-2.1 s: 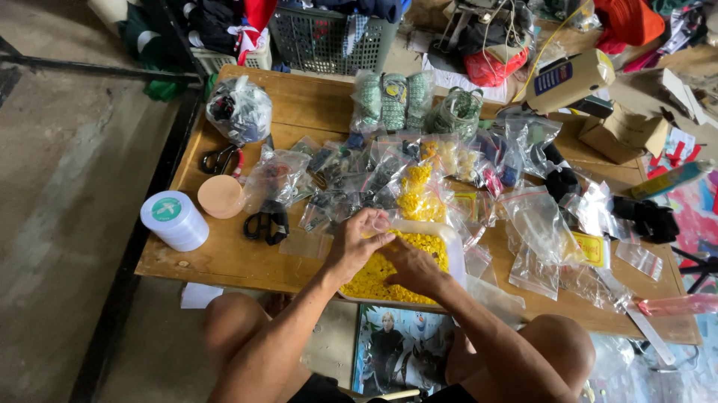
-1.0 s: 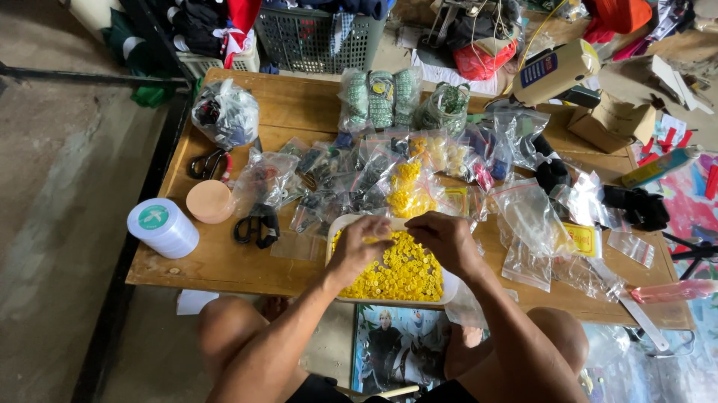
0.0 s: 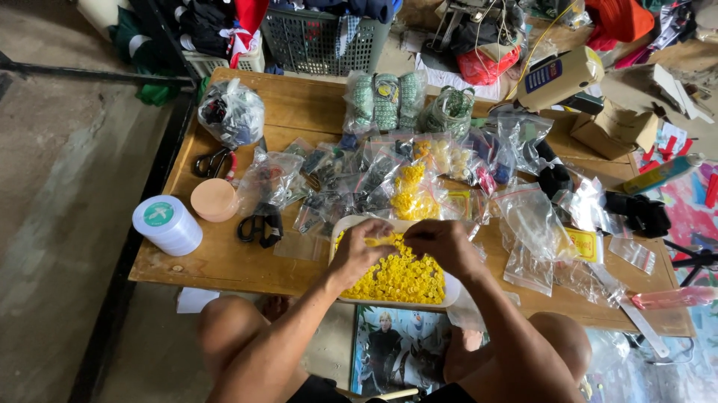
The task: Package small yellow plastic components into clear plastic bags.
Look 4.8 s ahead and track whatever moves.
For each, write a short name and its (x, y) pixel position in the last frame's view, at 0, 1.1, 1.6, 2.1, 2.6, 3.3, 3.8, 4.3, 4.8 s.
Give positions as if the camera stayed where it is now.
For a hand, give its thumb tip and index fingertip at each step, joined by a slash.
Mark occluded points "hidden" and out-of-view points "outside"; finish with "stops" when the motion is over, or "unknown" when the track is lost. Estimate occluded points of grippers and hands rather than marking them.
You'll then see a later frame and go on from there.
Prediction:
left hand: (401, 248)/(396, 230) (394, 232)/(389, 221) (402, 245)/(397, 229) (412, 258)/(410, 240) (403, 243)/(405, 234) (390, 233)/(388, 223) (410, 260)/(405, 241) (410, 259)/(405, 241) (393, 226)/(391, 221)
right hand: (410, 244)/(406, 237) (386, 285)/(385, 268) (409, 239)/(405, 229) (408, 242)/(402, 238) (415, 230)/(412, 220) (391, 286)/(390, 285) (409, 233)/(408, 226) (411, 233)/(405, 226) (395, 276)/(392, 258)

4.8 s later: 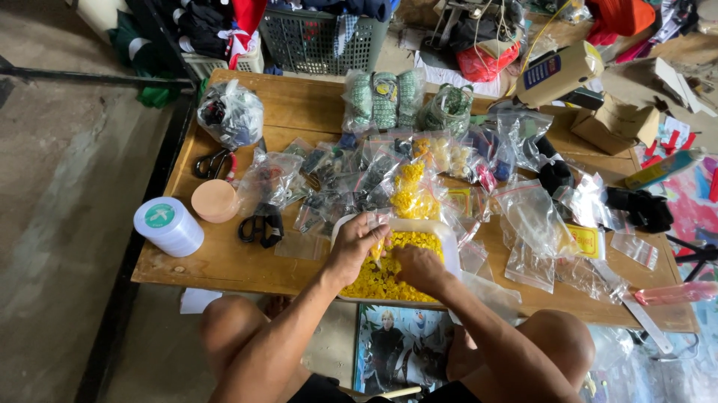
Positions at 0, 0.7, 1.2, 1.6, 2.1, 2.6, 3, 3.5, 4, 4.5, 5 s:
small clear zip bag: (378, 234) (389, 243) (393, 241) (390, 250) (394, 248) (394, 247) (390, 241) (419, 206) stops
small clear zip bag: hidden hidden hidden hidden hidden hidden hidden hidden hidden (466, 241) (429, 237)
left hand: (391, 224)/(389, 220) (404, 255)/(400, 235) (406, 250)/(395, 233) (393, 231)/(390, 231) (392, 234)/(395, 236) (397, 240)/(400, 244) (390, 232)/(387, 238) (378, 225)/(378, 216) (388, 230)/(391, 224) (394, 234)/(397, 228) (423, 253)/(422, 250)
right hand: (395, 274)/(392, 257) (409, 238)/(402, 233) (404, 236)/(403, 229) (404, 238)/(401, 233) (401, 236)/(405, 219) (395, 242)/(397, 227) (386, 249)/(391, 248) (435, 191)/(434, 184) (466, 221)/(466, 217) (457, 232)/(460, 227) (441, 221)/(442, 227)

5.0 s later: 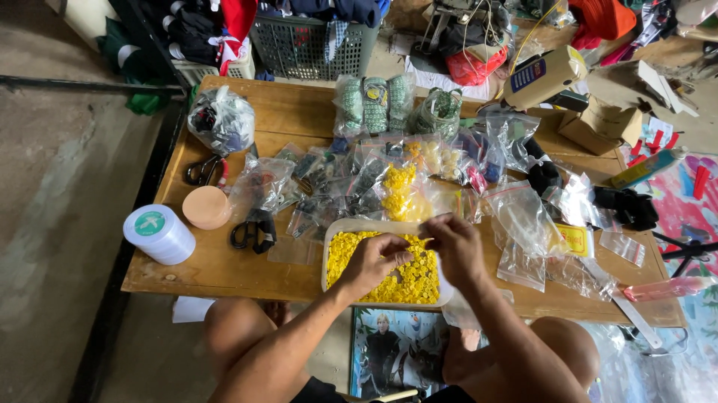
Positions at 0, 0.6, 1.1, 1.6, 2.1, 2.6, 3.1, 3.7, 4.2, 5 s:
small clear zip bag: (420, 237) (402, 259) (387, 256) (381, 251) (385, 255) (382, 258) (389, 264) (393, 263) (391, 263) (379, 231)
left hand: (414, 253)/(413, 251) (388, 259)/(388, 263) (386, 235)/(389, 239) (393, 240)/(376, 246) (392, 244)/(386, 246) (397, 254)/(383, 243) (408, 273)/(404, 249) (405, 264)/(394, 252) (401, 263)/(397, 244) (378, 240)/(371, 225)
right hand: (431, 222)/(432, 227) (388, 246)/(389, 235) (398, 229)/(395, 234) (391, 244)/(387, 225) (394, 250)/(391, 242) (388, 255)/(391, 253) (393, 254)/(384, 252) (388, 252)/(381, 247) (387, 250)/(377, 250) (399, 233)/(389, 223)

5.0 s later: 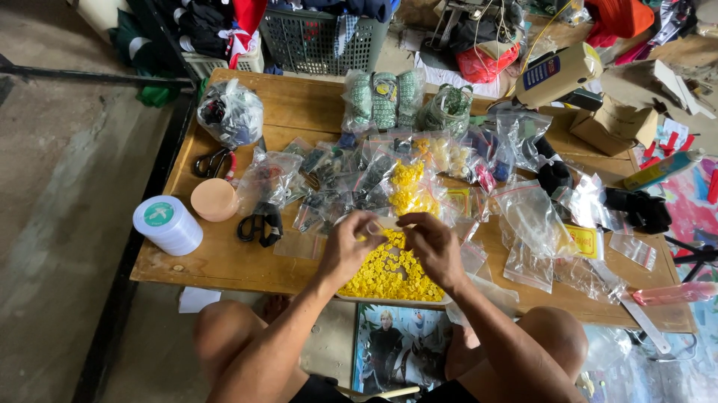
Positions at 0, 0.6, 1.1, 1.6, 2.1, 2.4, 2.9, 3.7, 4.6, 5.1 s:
small clear zip bag: (387, 228) (362, 224) (363, 229) (364, 230) (365, 231) (366, 230) (371, 234) (387, 245) (366, 229) (385, 242)
left hand: (385, 237)/(379, 223) (378, 231)/(366, 213) (380, 236)/(371, 220) (382, 241)/(373, 223) (382, 240)/(375, 222) (384, 241)/(376, 218) (389, 248)/(380, 224) (404, 261)/(396, 239) (382, 237)/(372, 217) (399, 262)/(392, 236)
right hand: (407, 231)/(397, 220) (374, 289)/(342, 288) (423, 297)/(396, 250) (417, 295)/(411, 278) (379, 280)/(377, 253) (385, 274)/(382, 256) (387, 269)/(382, 262) (401, 241)/(395, 236) (378, 274)/(369, 274) (410, 240)/(399, 231)

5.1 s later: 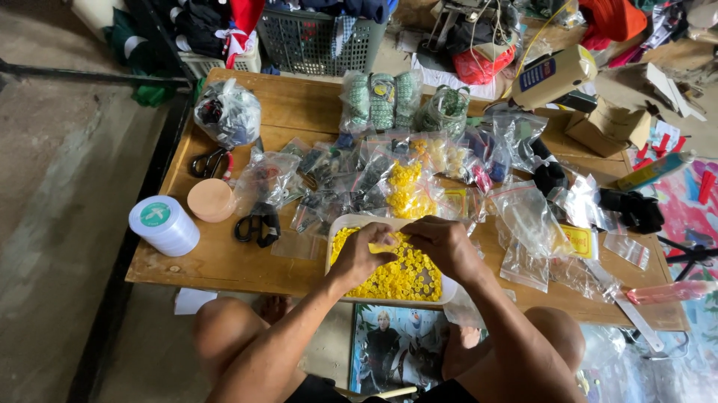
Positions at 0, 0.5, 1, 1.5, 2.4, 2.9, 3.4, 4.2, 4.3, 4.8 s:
small clear zip bag: (385, 241) (390, 246) (388, 248) (364, 226) (388, 241) (392, 247) (377, 230) (381, 234) (385, 235) (402, 242)
left hand: (398, 261)/(392, 235) (405, 263)/(404, 239) (404, 265)/(403, 247) (377, 233)/(369, 216) (399, 262)/(397, 238) (404, 265)/(405, 241) (391, 239)/(384, 224) (396, 248)/(389, 227) (397, 251)/(395, 228) (414, 261)/(412, 237)
right hand: (409, 239)/(399, 229) (399, 246)/(389, 237) (398, 246)/(389, 242) (399, 270)/(404, 256) (407, 246)/(401, 241) (402, 249)/(394, 246) (408, 247)/(405, 238) (401, 260)/(399, 256) (408, 244)/(406, 240) (411, 242)/(408, 239)

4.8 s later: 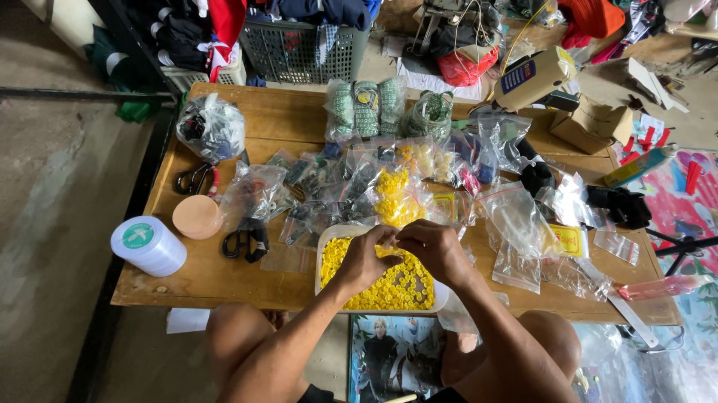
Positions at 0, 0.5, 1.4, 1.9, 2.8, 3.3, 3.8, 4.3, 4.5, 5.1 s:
small clear zip bag: (388, 243) (388, 240) (383, 246) (382, 258) (383, 252) (413, 210) (419, 209) stops
small clear zip bag: hidden hidden hidden hidden hidden hidden hidden (457, 250) (459, 237) (438, 220)
left hand: (402, 261)/(399, 237) (404, 259)/(395, 233) (388, 246)/(390, 248) (378, 250)/(381, 254) (395, 264)/(385, 267) (380, 251)/(375, 243) (374, 243)/(373, 241) (377, 245)/(377, 244) (376, 246)/(378, 245) (390, 250)/(387, 248)
right hand: (398, 243)/(395, 240) (403, 235)/(403, 232) (393, 246)/(392, 236) (386, 249)/(385, 243) (394, 234)/(393, 245) (419, 213)/(416, 210) (457, 218)/(459, 217) (449, 252)/(452, 238) (460, 242)/(457, 241) (448, 215)/(451, 214)

